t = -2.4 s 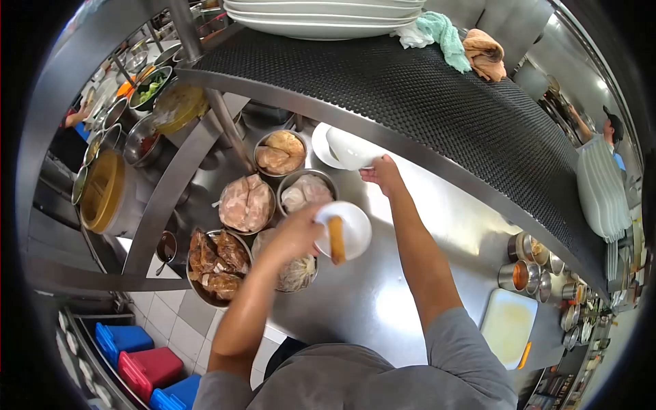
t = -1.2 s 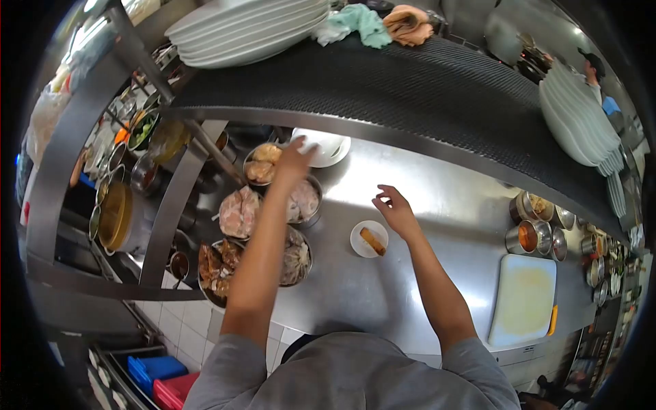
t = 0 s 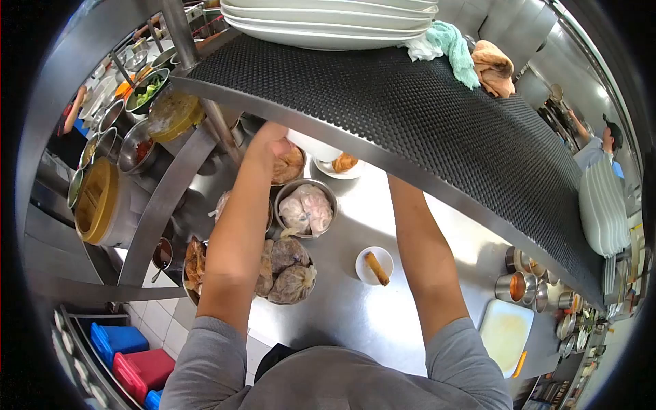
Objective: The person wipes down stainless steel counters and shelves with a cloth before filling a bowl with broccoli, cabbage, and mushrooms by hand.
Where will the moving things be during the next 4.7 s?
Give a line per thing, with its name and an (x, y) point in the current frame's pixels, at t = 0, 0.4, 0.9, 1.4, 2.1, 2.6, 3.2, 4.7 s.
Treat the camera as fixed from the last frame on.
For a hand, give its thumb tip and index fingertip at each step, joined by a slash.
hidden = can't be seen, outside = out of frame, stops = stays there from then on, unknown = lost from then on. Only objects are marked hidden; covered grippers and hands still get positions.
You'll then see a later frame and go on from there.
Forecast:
small round white bowl: (374, 265) (374, 265) (374, 265) (374, 265) (374, 265) (374, 265) (367, 255) outside
fried spring roll: (376, 268) (378, 272) (359, 158) hidden hidden hidden hidden hidden
squarish white dish: (313, 145) (298, 147) (289, 164) (311, 154) (335, 154) (338, 159) (354, 172) (354, 172)
left hand: (291, 109)/(299, 109) (275, 119)/(280, 123) (269, 149)/(268, 152) (287, 131)/(296, 130) (307, 114)/(310, 112) (324, 119)/(323, 114) (362, 191)/(360, 171) outside
right hand: (358, 156)/(366, 144) (372, 272)/(376, 257) (356, 162)/(364, 154) (367, 144)/(371, 138) (357, 140)/(361, 138) (358, 152)/(362, 153) (379, 245)/(385, 234) outside

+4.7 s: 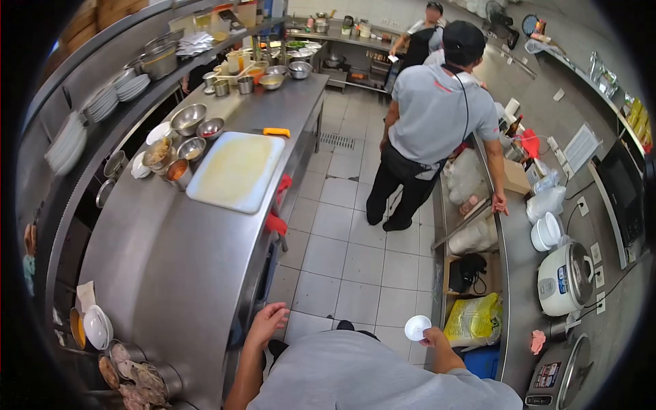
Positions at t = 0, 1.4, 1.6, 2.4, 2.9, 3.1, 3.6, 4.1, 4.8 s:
small round white bowl: (417, 328) (347, 222) (344, 221) (383, 215) (289, 213) (238, 231) (203, 222) (199, 211) (199, 211)
left hand: (283, 311)/(284, 306) (343, 211)/(342, 215) (339, 207)/(343, 215) (376, 205)/(377, 211) (284, 209)/(285, 210) (233, 231)/(233, 232) (206, 224)/(201, 231) (216, 218)/(205, 223) (217, 214)/(215, 219)
right hand: (422, 335)/(418, 332) (356, 225)/(352, 224) (354, 221)/(349, 221) (434, 269)/(435, 270) (401, 230)/(400, 232) (384, 223)/(383, 224) (362, 194)/(364, 199) (329, 169)/(331, 172) (319, 145)/(315, 145)

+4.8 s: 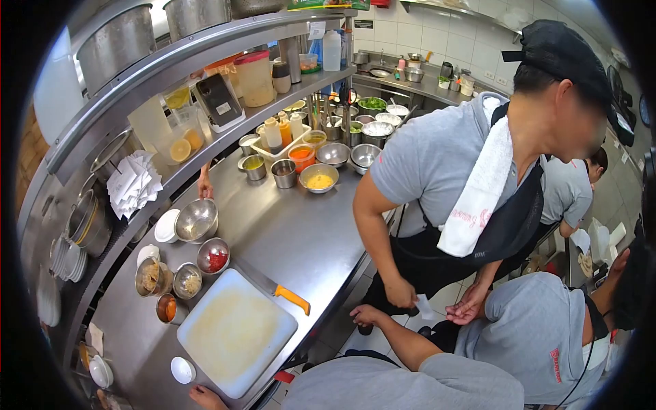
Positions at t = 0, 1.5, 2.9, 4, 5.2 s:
small round white bowl: (182, 370) (182, 370) (182, 370) (182, 370) (162, 336)
left hand: (197, 386)/(195, 388) (169, 365)/(172, 363) (164, 368)/(171, 371) (174, 380)/(177, 376) (168, 354)/(172, 350)
right hand: (353, 321)/(350, 314) (310, 382)/(311, 379) (329, 393)/(336, 393) (334, 285)/(336, 273) (294, 269)/(295, 270)

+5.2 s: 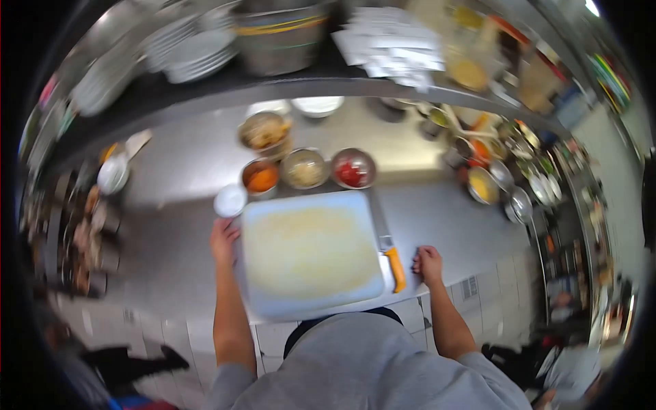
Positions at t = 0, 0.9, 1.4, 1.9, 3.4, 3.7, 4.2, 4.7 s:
small steel bowl: (520, 203) (521, 203) (516, 205) (517, 207) (440, 241) (437, 238) (452, 226) (450, 235)
small steel bowl: hidden hidden hidden hidden (520, 202) (532, 197) (478, 231) hidden
left hand: (219, 222)/(226, 219) (391, 247)/(388, 243) (437, 240)/(435, 240) (439, 243)/(439, 243) (443, 247)/(438, 239) (445, 247)/(438, 236) (460, 225)/(453, 225) (455, 238)/(448, 228)
right hand: (421, 248)/(419, 249) (529, 211)/(540, 210) (529, 211)/(537, 209) (535, 209)/(535, 208) (528, 209)/(533, 206) (541, 203)/(543, 196) (489, 228)/(487, 227) (528, 207)/(531, 205)

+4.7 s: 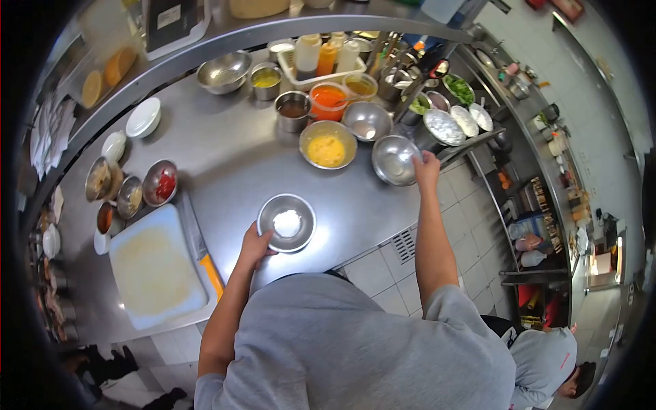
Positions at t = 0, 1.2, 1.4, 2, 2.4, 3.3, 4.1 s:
small steel bowl: (286, 222) (171, 341) (164, 365) hidden hidden hidden hidden
larger steel mixing bowl: (397, 160) (218, 281) (169, 328) outside outside hidden hidden
left hand: (270, 233)/(267, 219) (172, 356)/(172, 343) (167, 379)/(168, 370) outside outside unknown
right hand: (413, 157)/(421, 153) (241, 266)/(243, 253) (181, 316)/(174, 306) (144, 401)/(142, 397) (111, 387)/(113, 386) (97, 392)/(98, 390) unknown

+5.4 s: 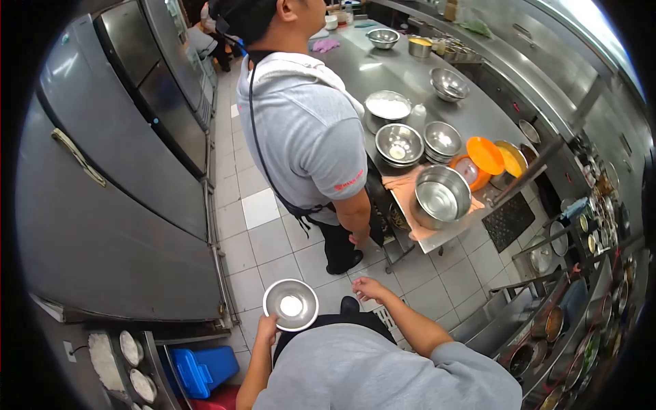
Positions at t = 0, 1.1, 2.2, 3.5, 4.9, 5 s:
larger steel mixing bowl: (291, 305) (309, 253) (336, 237) (348, 224) (325, 223) (318, 222)
handful of broccoli florets: hidden hidden (381, 230) (349, 217) (324, 221) (316, 221)
left hand: (279, 316)/(281, 311) (292, 248)/(296, 246) (325, 238)/(324, 235) (338, 227)/(337, 224) (315, 228)/(317, 228) (308, 229)/(309, 228)
right hand: (352, 287)/(352, 284) (355, 271)/(367, 271) (379, 231)/(387, 229) (354, 216)/(359, 211) (334, 210)/(332, 204) (336, 182)/(336, 176)

